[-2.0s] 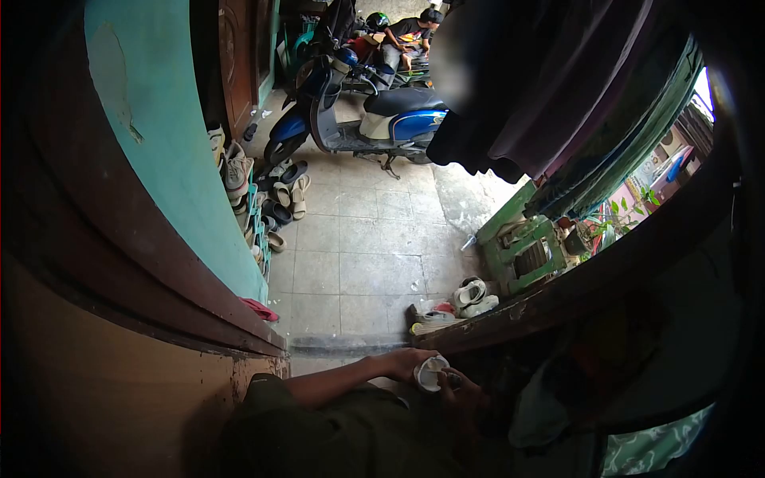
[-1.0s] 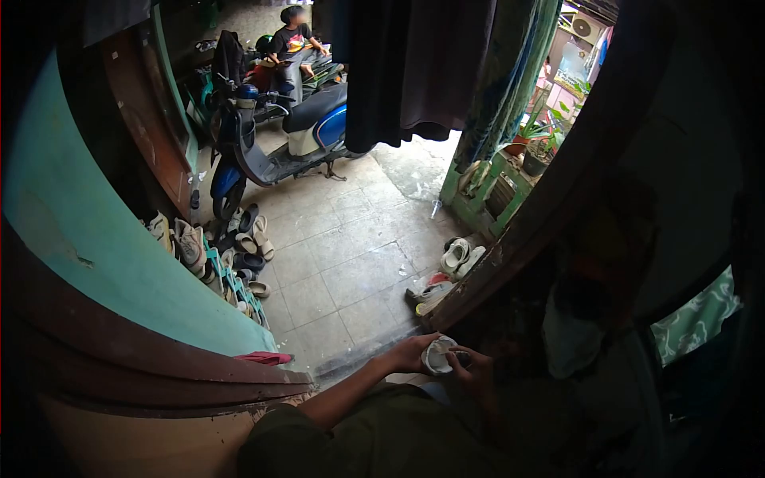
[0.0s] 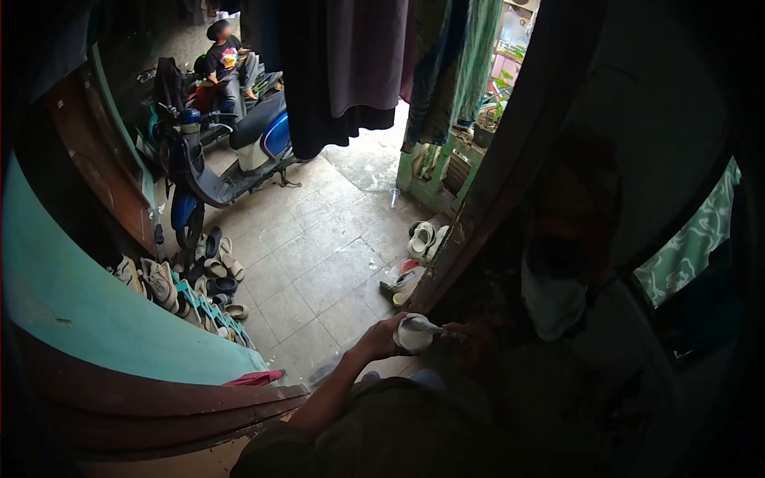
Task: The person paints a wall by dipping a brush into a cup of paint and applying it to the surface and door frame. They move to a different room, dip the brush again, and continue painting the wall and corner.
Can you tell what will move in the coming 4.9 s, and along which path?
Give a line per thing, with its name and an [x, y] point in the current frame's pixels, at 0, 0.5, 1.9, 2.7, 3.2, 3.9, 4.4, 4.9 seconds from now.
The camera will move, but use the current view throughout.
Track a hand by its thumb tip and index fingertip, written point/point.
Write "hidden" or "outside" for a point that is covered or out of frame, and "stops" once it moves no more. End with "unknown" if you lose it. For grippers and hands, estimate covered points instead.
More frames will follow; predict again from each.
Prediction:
white plastic paint cup: [412, 335] [409, 338] [463, 345] [584, 416] [611, 432] [633, 440] [647, 457] [649, 465]
paintbrush: [435, 330] [435, 329] [503, 350] [610, 434] [628, 445] [643, 453] hidden hidden
left hand: [418, 349]/[416, 315] [413, 350]/[410, 318] [466, 361]/[472, 334] [579, 427]/[592, 411] [607, 439]/[614, 431] [629, 442]/[635, 440] [644, 460]/[650, 454] [648, 466]/[651, 464]
right hand: [446, 336]/[448, 325] [451, 327]/[454, 321] [516, 349]/[515, 348] [614, 437]/[612, 438] [632, 447]/[629, 450] [644, 459]/[641, 461] unknown

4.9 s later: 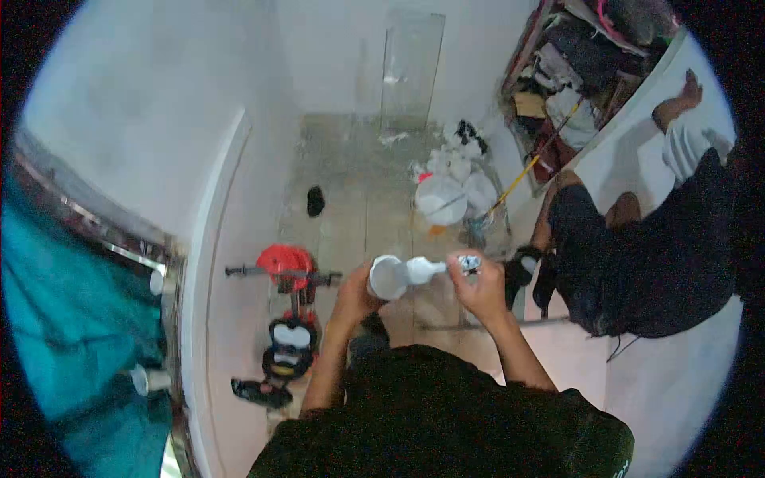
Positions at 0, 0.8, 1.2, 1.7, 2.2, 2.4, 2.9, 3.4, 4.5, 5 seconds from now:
white plastic paint cup: [387, 277] [366, 125] [362, 103] [324, 62] [325, 54] [332, 41] [336, 31] [326, 28] [318, 31] [311, 32]
paintbrush: [430, 269] [395, 103] [388, 76] [370, 28] outside outside outside outside outside outside
left hand: [391, 296]/[379, 263] [372, 131]/[363, 115] [367, 107]/[355, 97] [336, 65]/[324, 59] [335, 53]/[323, 52] [339, 40]/[327, 40] [341, 31]/[332, 29] [329, 30]/[326, 26] [319, 32]/[319, 29] [314, 33]/[312, 31]
right hand: [453, 258]/[457, 254] [408, 93]/[411, 95] [398, 67]/[401, 71] [389, 20]/[389, 23] outside outside outside outside outside outside

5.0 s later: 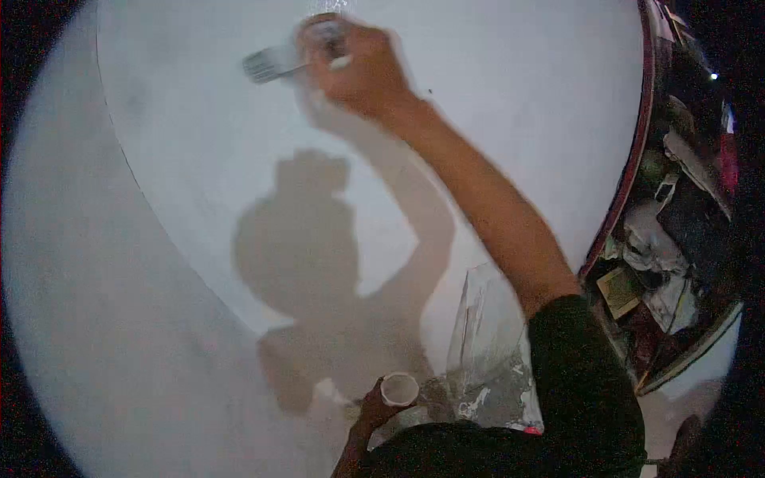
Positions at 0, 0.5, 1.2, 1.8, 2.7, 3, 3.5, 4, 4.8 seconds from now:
white plastic paint cup: [399, 390] [414, 385] [410, 389] [415, 382] [417, 381] [417, 384] [408, 384] [426, 378] [417, 378]
paintbrush: [296, 54] [524, 55] [384, 94] [356, 172] [453, 173] [324, 243] [547, 186] [392, 263] [489, 245]
left hand: [414, 401]/[392, 376] [423, 396]/[404, 370] [420, 401]/[403, 375] [423, 395]/[409, 366] [426, 394]/[414, 365] [424, 398]/[412, 370] [417, 397]/[403, 369] [435, 392]/[421, 362] [431, 389]/[415, 365]
right hand: [304, 45]/[304, 34] [535, 58]/[537, 49] [413, 88]/[412, 78] [361, 190]/[357, 174] [469, 199]/[468, 187] [337, 264]/[332, 247] [559, 196]/[560, 191] [408, 275]/[410, 262] [497, 261]/[495, 257]

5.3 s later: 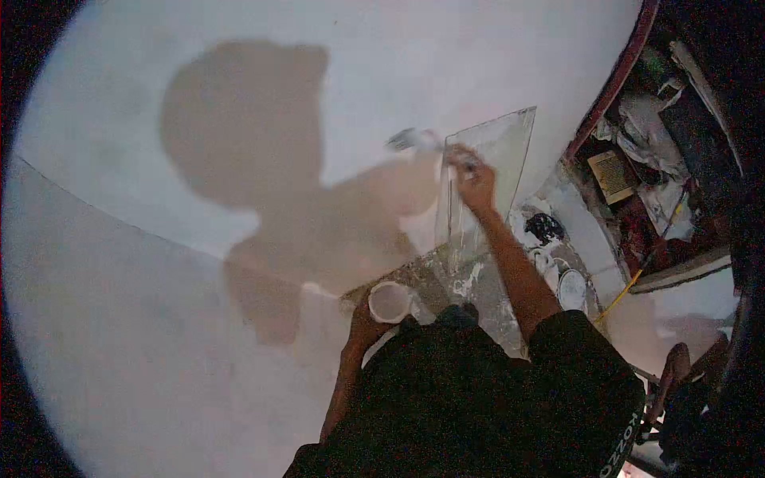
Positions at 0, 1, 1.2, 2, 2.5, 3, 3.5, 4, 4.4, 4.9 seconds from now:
white plastic paint cup: [390, 302] [373, 280] [368, 289] [377, 290] [378, 319] [340, 347] [344, 413] [345, 399] [346, 388] [364, 366]
paintbrush: [430, 146] [416, 226] [402, 276] [397, 287] [400, 331] [356, 348] hidden hidden hidden hidden
left hand: [403, 315]/[380, 286] [390, 290]/[357, 269] [388, 299]/[356, 271] [396, 301]/[368, 268] [389, 337]/[358, 297] [360, 359]/[319, 330] [364, 426]/[327, 399] unknown
right hand: [455, 157]/[452, 150] [459, 213]/[450, 212] [438, 259]/[434, 254] [401, 284]/[402, 276] [416, 322]/[416, 314] [373, 336]/[373, 318] unknown

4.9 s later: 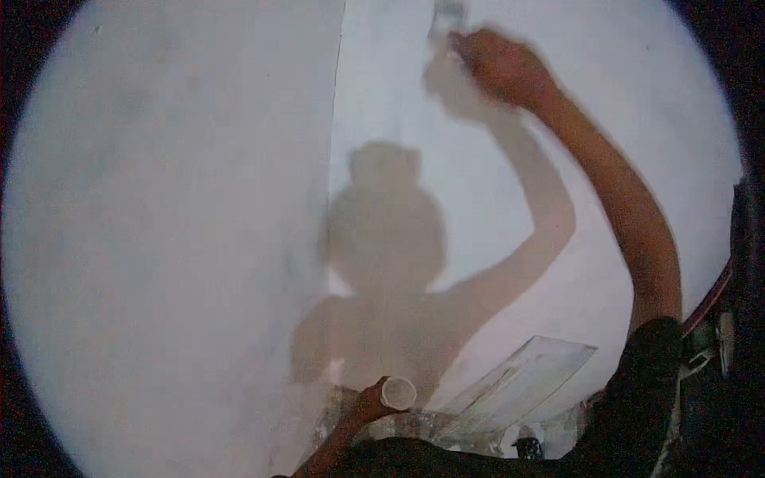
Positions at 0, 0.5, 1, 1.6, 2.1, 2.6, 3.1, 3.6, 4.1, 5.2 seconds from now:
white plastic paint cup: [398, 393] [406, 404] [409, 407] [423, 426] outside hidden hidden hidden hidden hidden
paintbrush: [452, 31] [479, 159] [518, 154] [525, 408] outside hidden hidden hidden hidden hidden
left hand: [403, 408]/[388, 376] [407, 417]/[397, 385] [418, 424]/[409, 389] [423, 448]/[429, 412] outside unknown
right hand: [464, 63]/[459, 44] [493, 156]/[491, 141] [544, 219]/[524, 184] [529, 407]/[529, 403] outside unknown

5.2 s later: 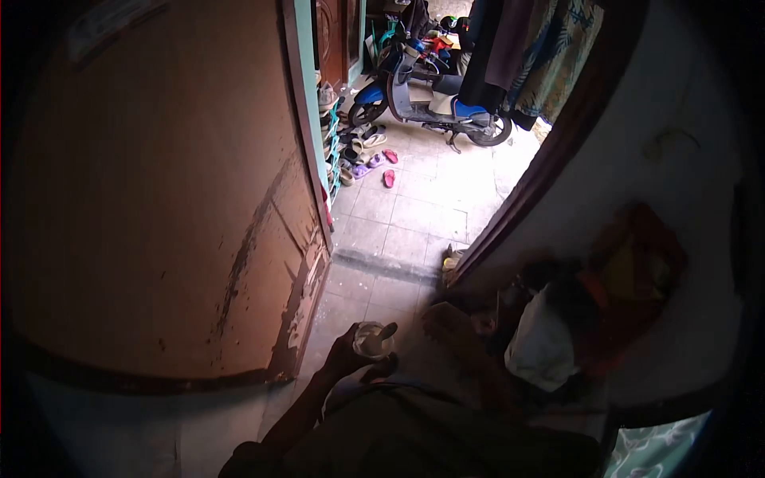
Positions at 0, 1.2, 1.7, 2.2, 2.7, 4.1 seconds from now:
white plastic paint cup: [372, 342] [418, 178] [417, 180] [416, 182] [416, 181] [424, 183]
paintbrush: [385, 332] [431, 178] [430, 181] [429, 183] [430, 182] [436, 188]
left hand: [385, 355]/[368, 323] [417, 186]/[423, 171] [414, 187]/[424, 174] [412, 190]/[423, 176] [413, 187]/[423, 175] [415, 190]/[430, 179]
right hand: [427, 323]/[425, 317] [438, 211]/[440, 216] [410, 262]/[416, 276] [410, 257]/[416, 273] [412, 259]/[418, 271] [417, 87]/[413, 84]

